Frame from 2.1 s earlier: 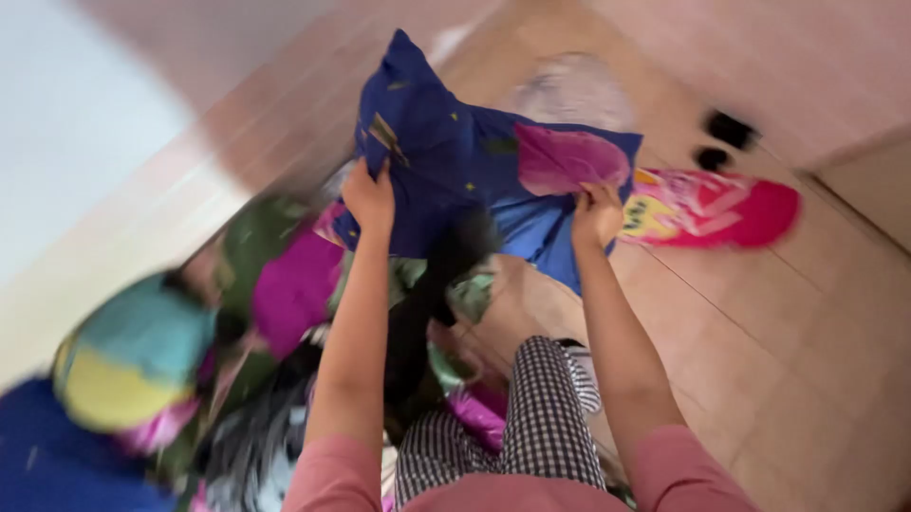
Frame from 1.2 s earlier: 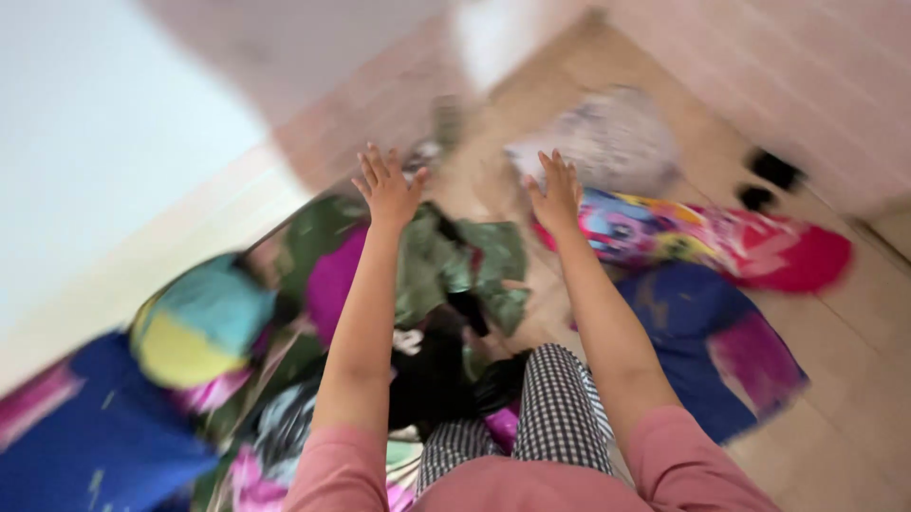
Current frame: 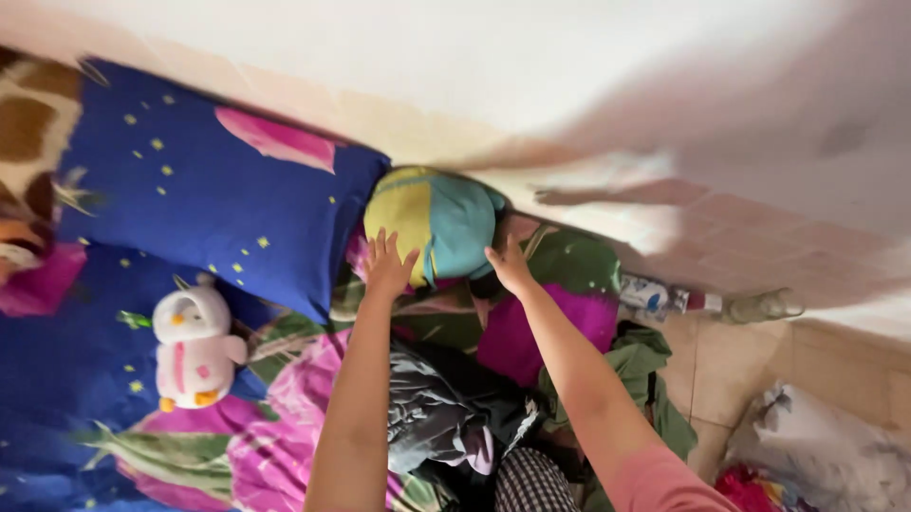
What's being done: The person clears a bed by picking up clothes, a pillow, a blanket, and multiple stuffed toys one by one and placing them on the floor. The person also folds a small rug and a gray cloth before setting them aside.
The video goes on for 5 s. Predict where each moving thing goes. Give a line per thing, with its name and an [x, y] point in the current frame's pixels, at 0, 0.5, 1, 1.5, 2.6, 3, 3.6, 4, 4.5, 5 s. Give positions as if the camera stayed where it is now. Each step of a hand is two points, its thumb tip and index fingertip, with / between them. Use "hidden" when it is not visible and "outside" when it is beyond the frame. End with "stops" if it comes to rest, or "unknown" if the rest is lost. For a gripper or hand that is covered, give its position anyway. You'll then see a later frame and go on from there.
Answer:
teal and yellow plush toy: [431, 225] [439, 167] [479, 205] [713, 313] [634, 416] [612, 443] stops
bundle of gray and black clothes: [448, 410] [448, 410] [448, 410] [448, 410] [448, 410] [427, 344] [481, 323] [626, 392] [786, 484] outside
left hand: [418, 253]/[393, 232] [423, 232]/[399, 214] [435, 229]/[403, 218] [667, 283]/[667, 251] [542, 220]/[529, 185] [390, 307]/[359, 286] [473, 317]/[441, 304] [633, 379]/[596, 351] [783, 445]/[781, 402] [683, 283]/[673, 235]
right hand: [482, 244]/[510, 226] [475, 211]/[494, 203] [517, 222]/[518, 224] [717, 321]/[721, 323] [616, 253]/[640, 239] [461, 326]/[488, 284] [517, 338]/[521, 323] [664, 427]/[689, 408] outside [740, 327]/[784, 319]

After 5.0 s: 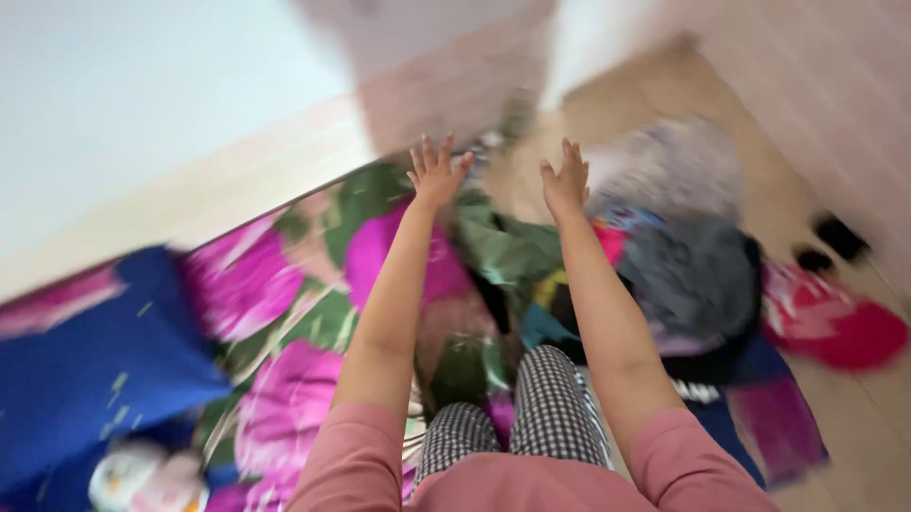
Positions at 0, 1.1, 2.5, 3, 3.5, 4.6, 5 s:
blue floral pillow: [100, 356] [100, 356] [101, 280] [165, 294] [244, 270] [240, 266] [317, 229]
left hand: [471, 160]/[448, 134] [162, 329]/[151, 349] [180, 302]/[193, 326] [160, 316]/[183, 331] [285, 307]/[300, 327] [153, 303]/[161, 327] [231, 238]/[237, 252]
right hand: [542, 167]/[567, 141] [171, 230]/[156, 206] [194, 218]/[199, 218] [222, 224]/[230, 225] [300, 179]/[311, 180] [362, 205]/[392, 220] [453, 175]/[477, 195]

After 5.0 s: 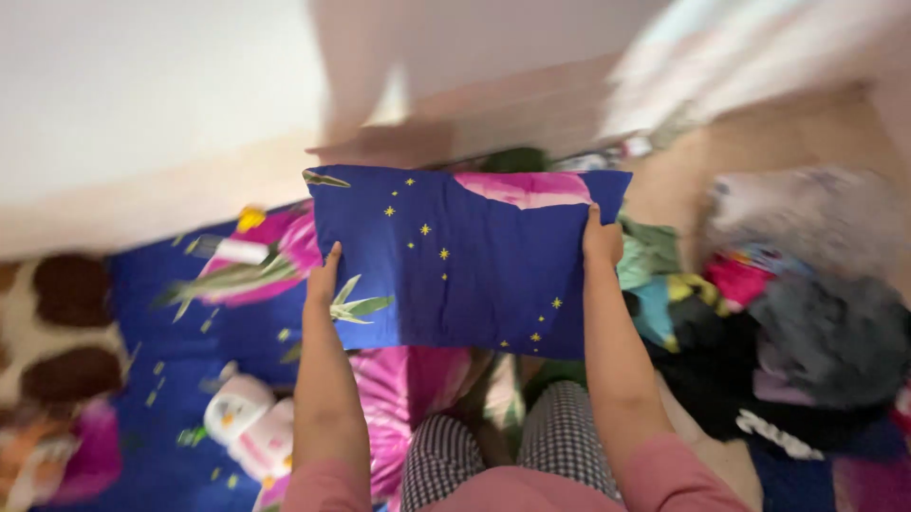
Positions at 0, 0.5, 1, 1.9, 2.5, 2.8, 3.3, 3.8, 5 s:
blue floral pillow: [463, 260] [640, 262] [784, 336] stops
giraffe-print furry pillow: [57, 330] [57, 330] [57, 330] [57, 330] [57, 330] [57, 330] [57, 330] [55, 349] [3, 379]
left hand: [339, 242]/[331, 251] [551, 201]/[527, 199] [808, 222]/[792, 174] [425, 194]/[364, 166] [160, 450]/[113, 462] [92, 484]/[38, 497] [88, 440]/[44, 467] [39, 430]/[16, 451] [95, 468]/[23, 462]
right hand: [593, 206]/[608, 228] [828, 305]/[813, 333] [886, 281]/[901, 287] [511, 130]/[522, 96] [222, 327]/[204, 291] [152, 331]/[136, 295] [95, 332]/[67, 292] [166, 316]/[202, 273] [53, 365]/[84, 350]

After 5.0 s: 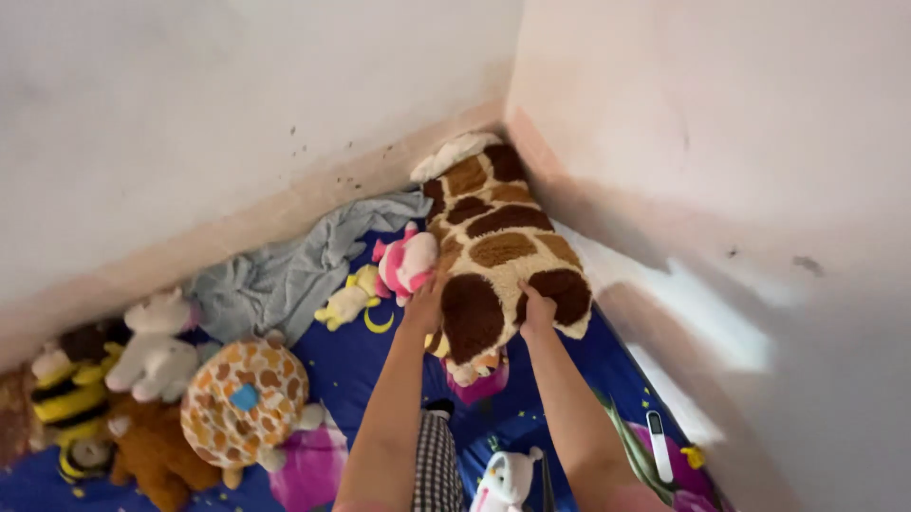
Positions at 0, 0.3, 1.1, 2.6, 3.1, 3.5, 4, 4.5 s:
giraffe-print furry pillow: [495, 245] [498, 274] outside outside hidden outside stops
left hand: [438, 312]/[444, 271] [451, 297]/[467, 278] outside outside unknown
right hand: [522, 282]/[525, 289] [555, 298]/[561, 304] outside unknown

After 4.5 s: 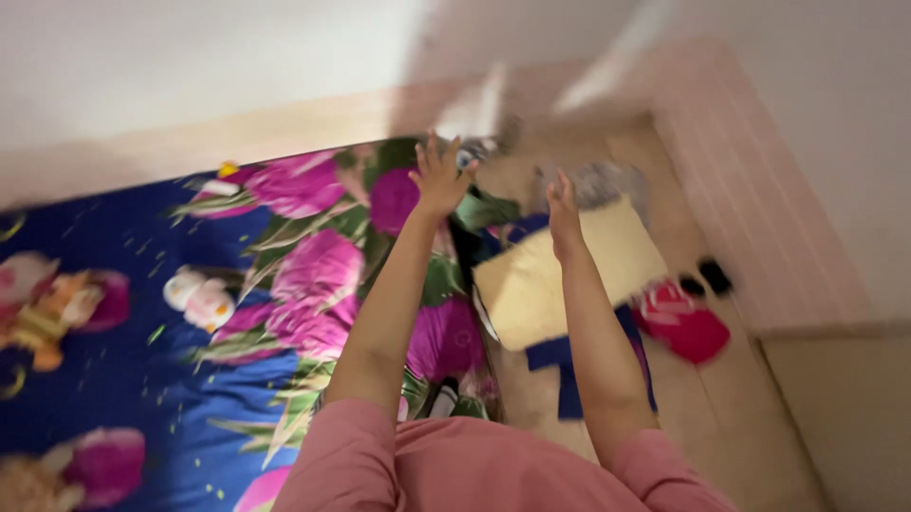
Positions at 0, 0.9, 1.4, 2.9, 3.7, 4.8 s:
orange Tigger plush: [50, 316] [50, 316] [50, 316] [45, 309] [19, 334] outside
pink Piglet plush: [21, 277] [21, 277] [21, 277] [21, 277] outside outside
left hand: [477, 165]/[457, 138] [17, 382]/outside outside outside outside outside
right hand: [551, 187]/[558, 171] [93, 286]/[96, 262] outside [11, 277]/[6, 250] [57, 282]/[43, 259] outside

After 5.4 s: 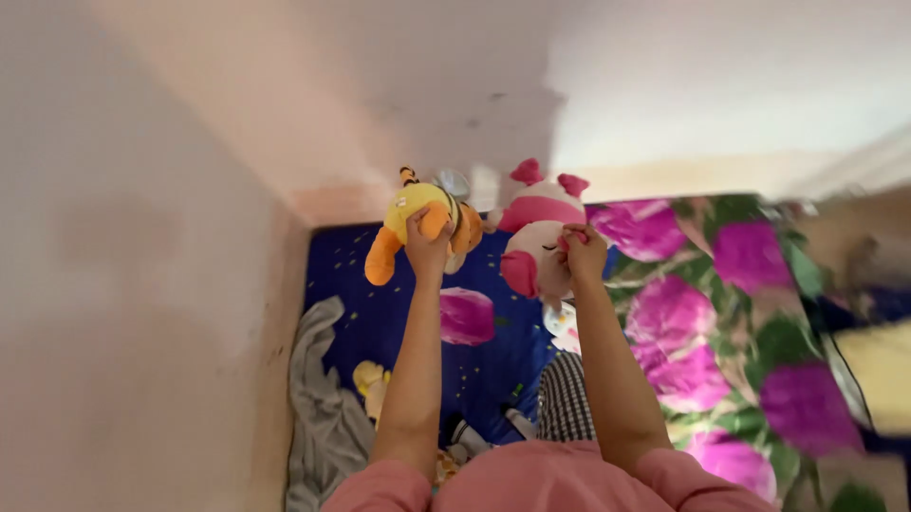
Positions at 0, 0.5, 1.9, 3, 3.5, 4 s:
orange Tigger plush: [427, 225] [604, 217] outside outside outside hidden
pink Piglet plush: [541, 239] [696, 250] outside outside outside hidden
left hand: [451, 224]/[427, 212] [625, 209]/[602, 194] outside outside outside [744, 275]/[712, 265]
right hand: [568, 234]/[565, 230] [731, 250]/[730, 243] outside outside outside [854, 234]/[836, 224]

